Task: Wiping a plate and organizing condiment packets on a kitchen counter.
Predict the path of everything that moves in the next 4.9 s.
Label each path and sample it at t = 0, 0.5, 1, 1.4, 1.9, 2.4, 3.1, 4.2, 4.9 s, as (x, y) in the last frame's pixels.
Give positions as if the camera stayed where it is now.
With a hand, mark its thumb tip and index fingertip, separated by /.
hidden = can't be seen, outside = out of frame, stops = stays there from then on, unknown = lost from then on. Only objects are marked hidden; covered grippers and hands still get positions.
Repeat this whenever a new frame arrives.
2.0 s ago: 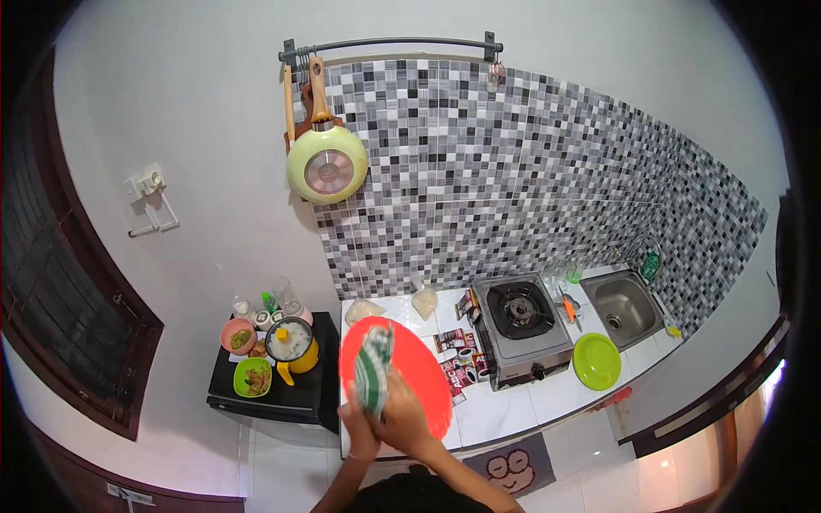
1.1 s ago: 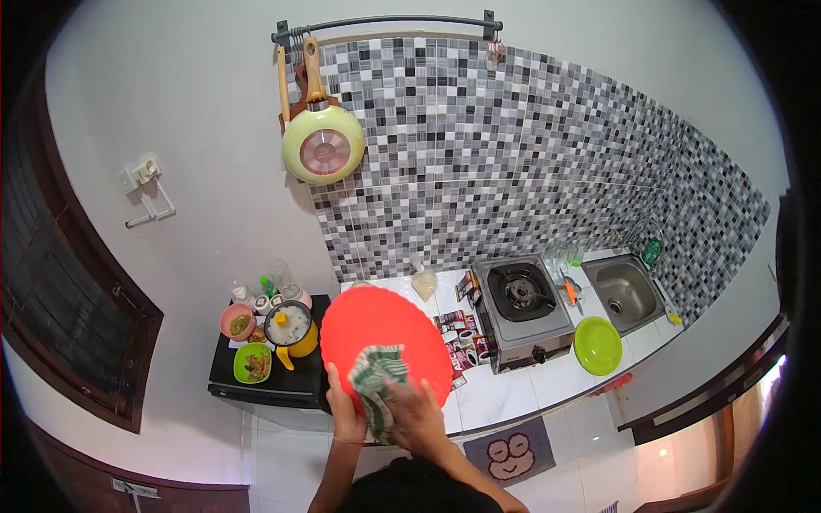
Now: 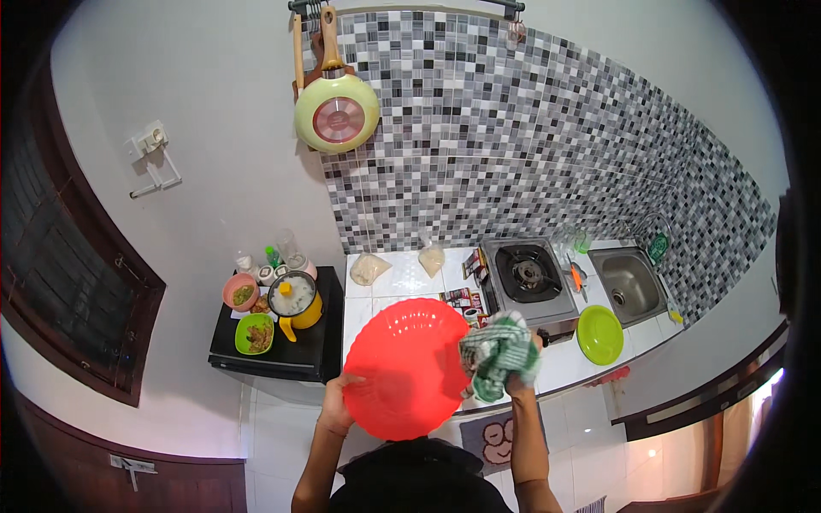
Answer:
red plastic plate: (405, 368) (417, 364) (431, 359) (402, 351) (419, 383) (434, 399) (372, 377) (389, 349) (307, 383)
green and white checked cloth: (499, 357) (410, 358) (411, 329) (440, 333) (444, 335) (422, 376) (422, 418) (344, 349) (339, 432)
left hand: (360, 377)/(371, 367) (365, 362)/(383, 354) (374, 358)/(390, 343) (350, 357)/(363, 344) (376, 378)/(376, 350) (411, 383)/(413, 372) (333, 378)/(341, 377) (326, 358)/(344, 351) (257, 398)/(270, 389)
right hand: (525, 339)/(499, 327) (406, 377)/(414, 339) (405, 339)/(419, 315) (437, 349)/(442, 321) (438, 335)/(442, 307) (426, 362)/(423, 355) (414, 411)/(418, 402) (347, 384)/(339, 352) (351, 434)/(338, 422)

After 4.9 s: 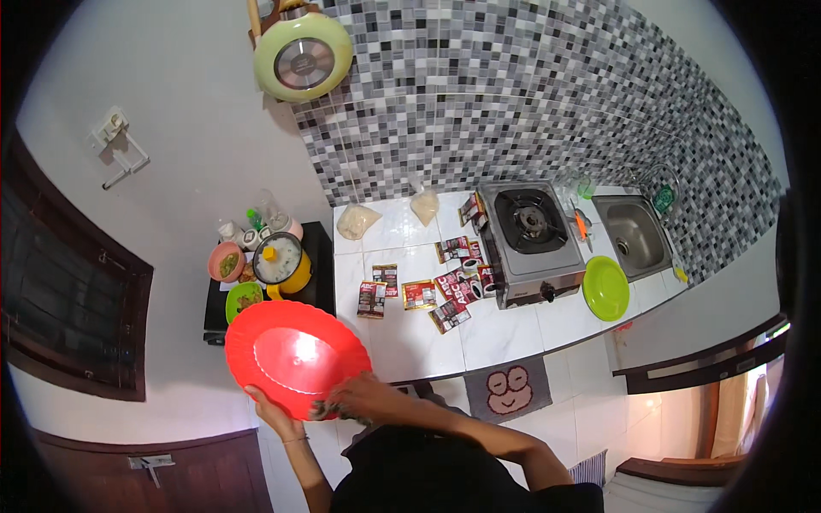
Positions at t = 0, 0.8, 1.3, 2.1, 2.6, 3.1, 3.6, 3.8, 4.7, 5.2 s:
red plastic plate: (298, 359) (313, 386) (295, 422) (298, 402) (306, 387) (308, 387) (316, 378) (318, 377) (314, 386) (313, 379)
green and white checked cloth: (336, 410) (301, 409) (293, 446) (289, 425) (291, 408) (291, 408) (298, 397) (299, 395) (300, 407) (297, 396)
dark red sachet: (371, 299) (371, 299) (376, 304) (435, 295) (431, 309) (487, 335) (492, 343) stops
dark red sachet: (385, 278) (385, 278) (380, 286) (438, 287) (432, 302) (490, 323) hidden hidden hidden hidden
orange and gold sachet: (418, 295) (418, 295) (418, 295) (418, 295) (416, 307) (454, 346) stops
red ABC coffee sachet: (472, 209) (472, 209) (472, 209) (472, 209) (472, 209) (472, 209) (472, 209) (472, 209) (461, 250) (443, 277)
left hand: (247, 384)/(261, 370) (297, 411)/(291, 407) (288, 451)/(282, 451) (283, 428)/(276, 426) (284, 409)/(278, 404) (285, 409)/(280, 403) (292, 398)/(286, 392) (294, 396)/(287, 391) (295, 409)/(289, 406) (291, 398)/(288, 394)
right hand: (348, 411)/(334, 399) (314, 360)/(297, 345) (375, 307)/(372, 260) (441, 309)/(425, 275) (435, 317)/(433, 294) (486, 335)/(496, 316) (488, 319)/(500, 298) (470, 281)/(472, 251) (462, 247)/(460, 241) (469, 299)/(450, 259)

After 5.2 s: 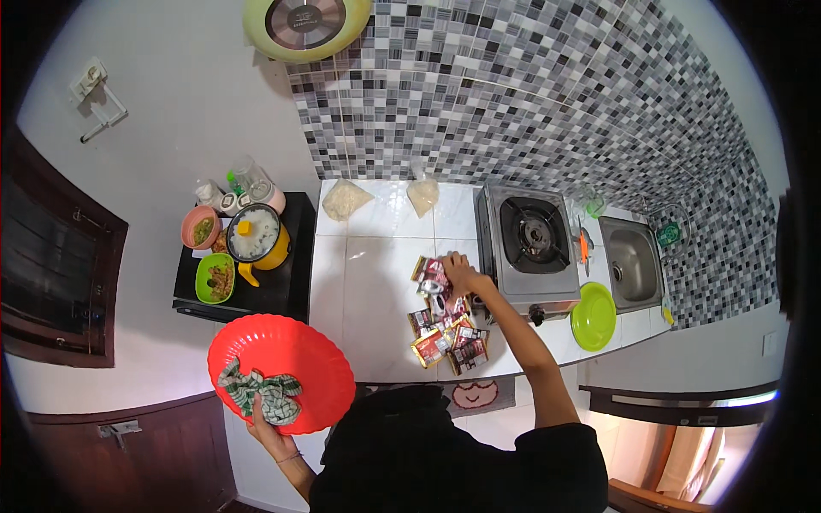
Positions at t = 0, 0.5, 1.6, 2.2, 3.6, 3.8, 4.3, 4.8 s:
red plastic plate: (281, 374) (310, 347) (328, 351) (304, 433) (378, 399) (380, 399) (395, 398) (400, 413)
green and white checked cloth: (263, 391) (288, 364) (300, 356) (280, 432) (365, 399) (367, 397) (381, 394) (383, 410)
red ABC coffee sachet: (449, 310) (435, 335) stops
red ABC coffee sachet: (432, 276) (412, 308) stops
small red ABC sachet: hidden hidden (425, 377) (425, 377) (421, 364) (429, 368) (465, 375) (487, 413)
left hand: (257, 394)/(255, 387) (281, 366)/(275, 358) (292, 355)/(298, 346) (276, 434)/(277, 424) (360, 400)/(360, 393) (364, 398)/(364, 390) (380, 394)/(379, 385) (382, 406)/(382, 399)
right hand: (455, 304)/(443, 257) (426, 322)/(421, 279) (527, 431)/(531, 425) (454, 459)/(453, 458) (421, 368)/(429, 367) (426, 368)/(432, 371) (462, 373)/(467, 374) (485, 407)/(495, 406)

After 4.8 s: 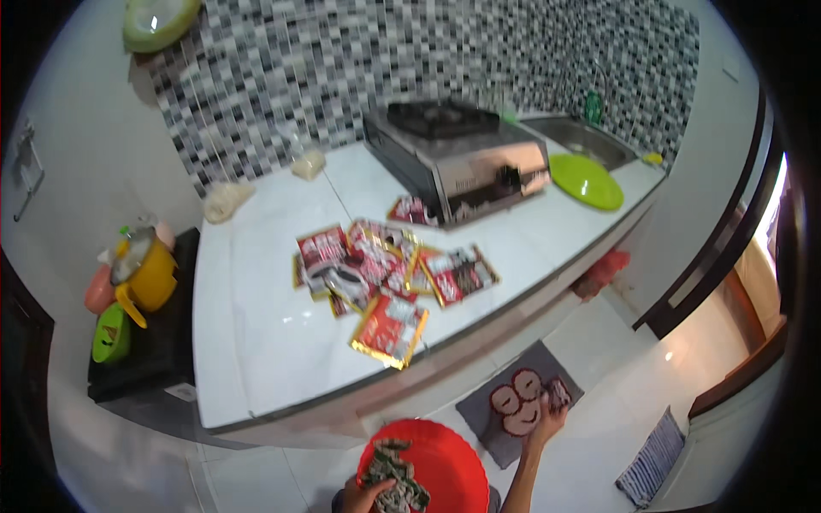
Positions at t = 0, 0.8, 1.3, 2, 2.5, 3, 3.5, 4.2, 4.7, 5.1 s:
red plastic plate: (425, 472) (165, 494) (164, 398) (203, 317) (154, 319) (117, 392) (119, 353) (133, 364) (127, 356) (143, 364)
green and white checked cloth: (394, 480) (127, 486) (128, 419) (160, 348) (124, 352) (102, 424) (101, 384) (115, 401) (108, 391) (124, 400)
small clear bag of grains: (308, 163) (308, 163) (308, 163) (308, 163) (308, 163) (301, 176) (255, 328) (267, 327) stops
larger clear bag of grains: (226, 200) (226, 200) (226, 200) (226, 200) (226, 200) (226, 200) (226, 200) (223, 205) (235, 208) (237, 233)
small red ABC sachet: (557, 394) (544, 319) (448, 219) (448, 216) (439, 205) (430, 192) (418, 179) stops
left hand: (388, 474)/(386, 465) (114, 483)/(112, 457) (112, 420)/(131, 412) (146, 341)/(164, 348) (110, 348)/(127, 349) (89, 427)/(103, 418) (89, 383)/(102, 383) (103, 397)/(115, 399) (95, 388)/(108, 390) (112, 398)/(124, 401)
right hand: (548, 393)/(560, 384) (548, 329)/(557, 326) (461, 222)/(464, 216) (452, 228)/(470, 211) (313, 142)/(330, 123) (308, 169)/(306, 164) (268, 313)/(241, 309) (235, 213)/(232, 201) (242, 195)/(242, 191) (246, 217)/(249, 210)

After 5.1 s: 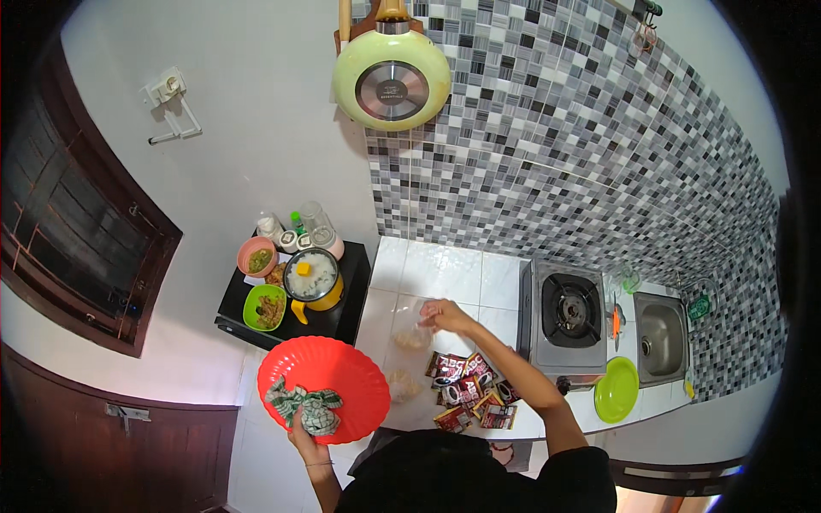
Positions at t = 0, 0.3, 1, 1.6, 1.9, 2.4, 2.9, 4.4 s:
red plastic plate: (325, 390) (349, 388) (373, 372) (377, 369) (335, 360) (333, 369) (336, 353) (305, 398)
green and white checked cloth: (307, 407) (328, 402) (351, 385) (410, 357) (494, 311) (495, 283) (462, 312) (391, 286)
larger clear bag of grains: (412, 333) (420, 367) hidden hidden (421, 362) stops
left hand: (301, 408)/(302, 402) (324, 403)/(321, 396) (345, 385)/(339, 377) (322, 379)/(336, 367) (280, 378)/(293, 364) (283, 389)/(293, 374) (285, 369)/(297, 358) (265, 428)/(273, 409)
right hand: (421, 322)/(425, 318) (425, 351)/(428, 343) (451, 338)/(456, 335) (416, 373)/(416, 349) (478, 328)/(498, 306) (487, 273)/(504, 262) (450, 312)/(458, 291) (378, 291)/(370, 272)

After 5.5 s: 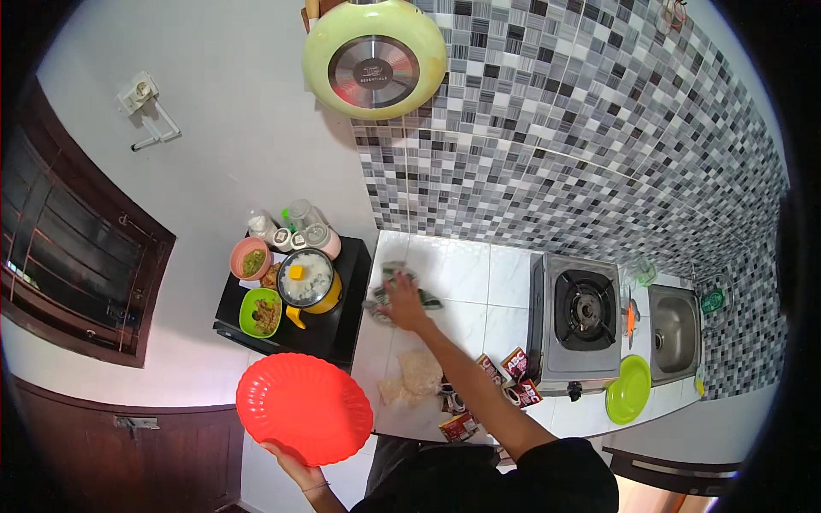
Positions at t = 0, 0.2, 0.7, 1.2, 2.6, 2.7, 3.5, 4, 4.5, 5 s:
red plastic plate: (304, 409) (307, 412) (364, 332) (400, 284) (398, 280) (400, 280) (420, 345) stops
green and white checked cloth: (398, 294) (382, 330) (483, 320) (562, 403) (598, 462) (595, 469) (506, 424) (474, 414) (474, 407) (527, 404)
left hand: (261, 443)/(270, 420) (262, 447)/(273, 424) (329, 345)/(322, 330) (372, 264)/(370, 262) (380, 263)/(362, 242) (382, 266)/(364, 243) (498, 407)/(497, 388) (497, 390)/(489, 380) (381, 368)/(369, 375) (469, 416)/(483, 391)
right hand: (378, 306)/(386, 276) (371, 347)/(360, 318) (491, 323)/(481, 306) (569, 405)/(584, 384) (613, 464)/(619, 456) (607, 472)/(615, 463) (558, 423)/(559, 417) (463, 436)/(504, 382) (555, 411)/(559, 406) (453, 434)/(460, 412)

